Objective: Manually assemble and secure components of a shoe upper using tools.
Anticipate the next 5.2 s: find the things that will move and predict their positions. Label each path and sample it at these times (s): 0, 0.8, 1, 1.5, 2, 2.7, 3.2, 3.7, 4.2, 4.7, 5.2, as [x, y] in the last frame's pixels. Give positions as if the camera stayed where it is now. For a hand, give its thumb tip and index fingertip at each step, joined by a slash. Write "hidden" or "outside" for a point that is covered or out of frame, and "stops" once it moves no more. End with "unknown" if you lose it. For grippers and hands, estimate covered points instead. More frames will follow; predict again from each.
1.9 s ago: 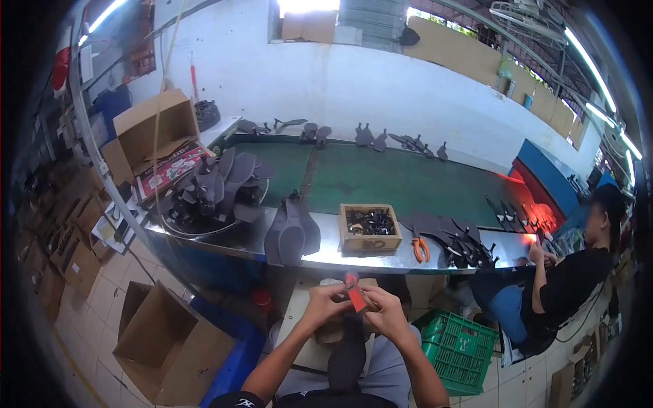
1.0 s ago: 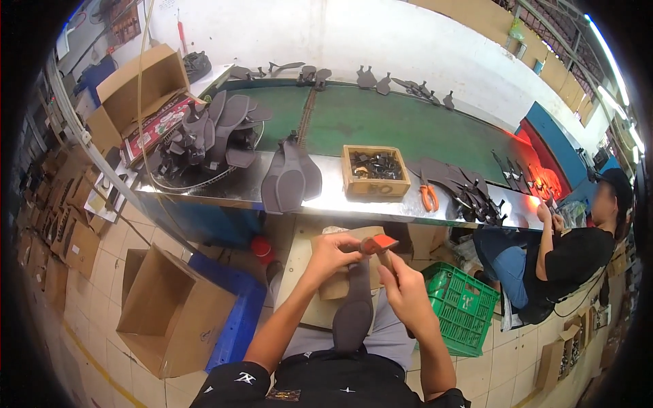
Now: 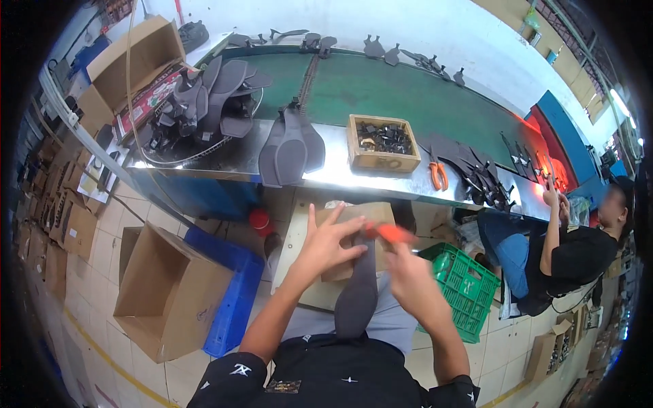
red-headed hammer with wooden handle: [396, 245] [371, 253] stops
orange-handled pliers: [437, 171] [437, 171] [437, 171] [428, 166] [449, 249] [430, 296] [427, 312] [424, 312] [450, 192] [449, 181] [449, 181]
dark gray heeled shoe sole: [358, 290] [377, 345] [386, 351] [374, 341] [388, 331] [399, 341] [396, 353] [387, 350] [380, 341] [375, 347] [381, 369]
left hand: [362, 247]/[361, 213] [386, 320]/[385, 328] [398, 329]/[402, 342] [376, 302]/[382, 311] [386, 296]/[392, 300] [398, 304]/[403, 306] [400, 319]/[393, 328] [395, 318]/[389, 327] [387, 312]/[392, 321] [390, 317]/[406, 330] [411, 350]/[414, 371]
right hand: [403, 262]/[397, 256] [389, 303]/[369, 287] [423, 312]/[378, 315] [426, 176]/[436, 178] [442, 261]/[431, 253] [441, 316]/[433, 309] [435, 332]/[435, 321] [434, 333]/[432, 321] [449, 201]/[453, 204] [398, 302]/[383, 292] [418, 345]/[400, 335]

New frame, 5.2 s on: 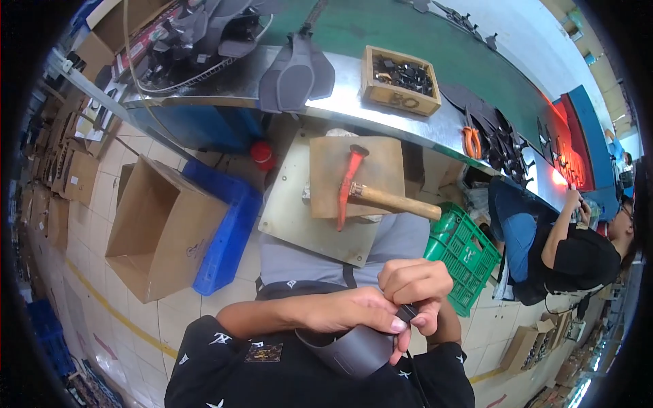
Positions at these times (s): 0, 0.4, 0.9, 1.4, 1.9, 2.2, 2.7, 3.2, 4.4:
red-headed hammer with wooden handle: [375, 197] [375, 197] [375, 197] [375, 197] [414, 226] [447, 292] [397, 204] [387, 198] [452, 293]
dark gray heeled shoe sole: [362, 347] [388, 288] [301, 72] [312, 90] stops
dark gray heeled shoe sole: hidden hidden [524, 148] [344, 157] [350, 231] [343, 208] [355, 217] [343, 205] [350, 199]
tan square work pad: [357, 176] [357, 176] [357, 176] [357, 176] [357, 176] [357, 176] [353, 184] [350, 173] [375, 167]
left hand: [402, 326]/[400, 351] [363, 296]/[377, 282] [297, 88]/[287, 65] [390, 153]/[393, 99] [372, 181]/[323, 100] [356, 176]/[330, 126] [300, 147]/[320, 144] [315, 128]/[334, 134] [383, 125]/[374, 116]
right hand: [411, 322]/[393, 303] [454, 248]/[445, 229] [521, 146]/[530, 152] [399, 207]/[386, 182] [421, 245]/[435, 222] [429, 276]/[432, 263] [379, 209]/[405, 182] [363, 200]/[375, 178] [431, 266]/[432, 257]

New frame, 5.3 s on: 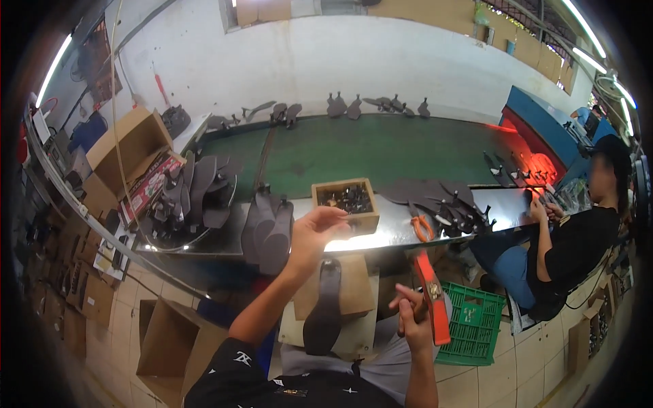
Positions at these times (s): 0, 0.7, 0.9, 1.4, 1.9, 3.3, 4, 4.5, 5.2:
red-headed hammer with wooden handle: [428, 300] [415, 362] [407, 364] [409, 346] [387, 292] [351, 286] [355, 282] [363, 279] [349, 287]
dark gray heeled shoe sole: [325, 311] [325, 311] [325, 311] [325, 311] [323, 309] [337, 323] [340, 320] [341, 320] [327, 362]
small black heel tip with pin: hidden [367, 368] [364, 376] [358, 353] [359, 302] [341, 270] [342, 269] [342, 269] [331, 321]
left hand: [347, 225]/[345, 216] [358, 384]/[350, 348] [357, 390]/[359, 381] [350, 362]/[351, 353] [337, 281]/[329, 260] [345, 278]/[346, 265] [346, 277]/[344, 270] [346, 287]/[321, 246] [343, 339]/[333, 346]
right hand: [401, 301]/[398, 289] [373, 376]/[372, 363] [369, 383]/[365, 374] [363, 357]/[363, 350] [363, 302]/[359, 293] [366, 283]/[345, 271] [363, 292]/[361, 279] [364, 300]/[364, 286] [359, 298]/[358, 281]

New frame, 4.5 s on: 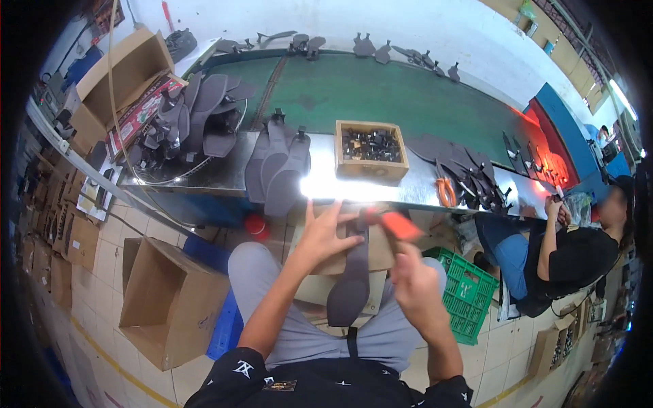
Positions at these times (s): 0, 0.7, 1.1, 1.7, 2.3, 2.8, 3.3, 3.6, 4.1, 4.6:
red-headed hammer with wooden handle: [398, 243] [368, 244] [369, 265] [369, 265] [369, 265] [369, 265] [369, 265] [369, 265] [366, 279] [443, 316]
dark gray heeled shoe sole: [352, 280] [355, 344] [348, 375] [337, 353] [321, 160] stops
dark gray heeled shoe sole: hidden hidden hidden hidden hidden hidden [484, 165] [472, 155] [320, 311] [346, 281]
small black heel tip with pin: [357, 221] [364, 294] [381, 342] [369, 313] [303, 109] [314, 119] stops
left hand: [359, 242]/[338, 191] [367, 311]/[352, 316] [383, 363]/[388, 369] [364, 326]/[367, 332] [311, 190]/[315, 194] [311, 212]/[316, 208] [300, 223]/[304, 215] [306, 219]/[305, 201] [346, 283]/[331, 212] [354, 218]/[339, 195]
right hand: [397, 268]/[396, 250] [377, 259]/[378, 239] [395, 352]/[385, 337] [387, 333]/[379, 303] [433, 248]/[410, 241] [404, 255]/[375, 243] [474, 203]/[478, 202] [495, 168]/[500, 163] [367, 288]/[407, 235] [419, 328]/[419, 324]

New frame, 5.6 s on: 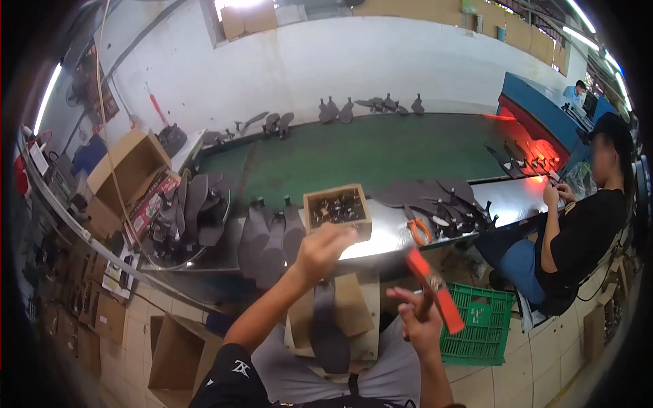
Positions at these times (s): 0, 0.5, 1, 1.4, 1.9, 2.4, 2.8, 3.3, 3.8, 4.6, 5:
red-headed hammer with wooden handle: [428, 298] [399, 291] [383, 298] [380, 289] [384, 281] [365, 262] [329, 290] [349, 284] [378, 307] [356, 296] [343, 311]
dark gray heeled shoe sole: [328, 328] [328, 328] [328, 328] [328, 328] [328, 328] [338, 326] [346, 338] [344, 340] [344, 340] [335, 381] [316, 403]
small black heel tip with pin: hidden [346, 308] [329, 311] [336, 305] [344, 307] [339, 279] [335, 287] [331, 296] [332, 297] [336, 339] [337, 365]
left hand: [352, 242]/[352, 236] [328, 313]/[331, 307] [319, 324]/[315, 312] [322, 312]/[316, 302] [337, 315]/[332, 298] [333, 287]/[328, 277] [330, 302]/[325, 288] [330, 303]/[330, 290] [330, 307]/[330, 286] [331, 349]/[332, 343] [336, 379]/[350, 388]
right hand: [399, 306]/[399, 290] [350, 313]/[353, 303] [333, 327]/[338, 314] [340, 311]/[342, 302] [353, 305]/[352, 303] [346, 285]/[347, 281] [340, 298]/[331, 285] [343, 305]/[344, 293] [368, 330]/[370, 308] [366, 313]/[364, 288] [344, 364]/[325, 363]

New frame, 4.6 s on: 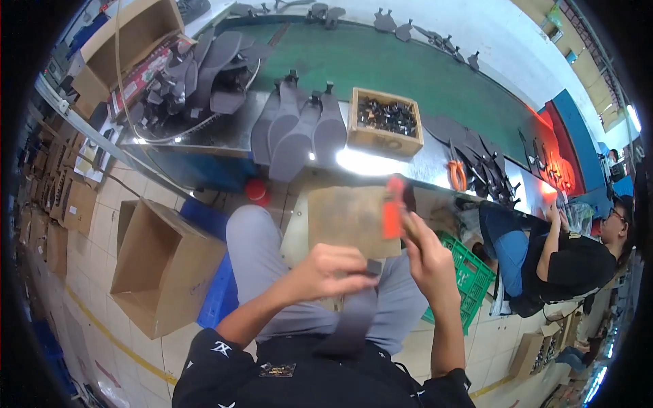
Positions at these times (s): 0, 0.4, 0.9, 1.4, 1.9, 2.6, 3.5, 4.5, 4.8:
red-headed hammer with wooden handle: [405, 222] [382, 235] [382, 235] [382, 235] [382, 235] [420, 284] [467, 271] [466, 225] [454, 211]
dark gray heeled shoe sole: [355, 316] [356, 351] [360, 357] [319, 128] stops
dark gray heeled shoe sole: hidden hidden hidden [495, 155] [517, 105] [352, 246] [362, 206] [356, 216] [360, 258]
small black heel tip with pin: [373, 267] [386, 304] [393, 313] hidden hidden hidden hidden hidden hidden
small black heel tip with pin: hidden hidden hidden hidden hidden hidden [397, 125] [414, 216] [404, 221]
left hand: [366, 278]/[366, 270] [387, 322]/[391, 333] [387, 331]/[395, 347] [273, 73]/[266, 59] [391, 140]/[388, 84] [367, 193]/[352, 160] [394, 126]/[391, 124] [365, 156]/[358, 146] [371, 218]/[369, 200]
right hand: [406, 244]/[414, 216] [404, 306]/[367, 298] [420, 303]/[374, 317] [507, 158]/[506, 159] [494, 121]/[498, 105] [423, 304]/[432, 298] [446, 264]/[444, 255] [417, 225]/[419, 214] [415, 222]/[409, 218]

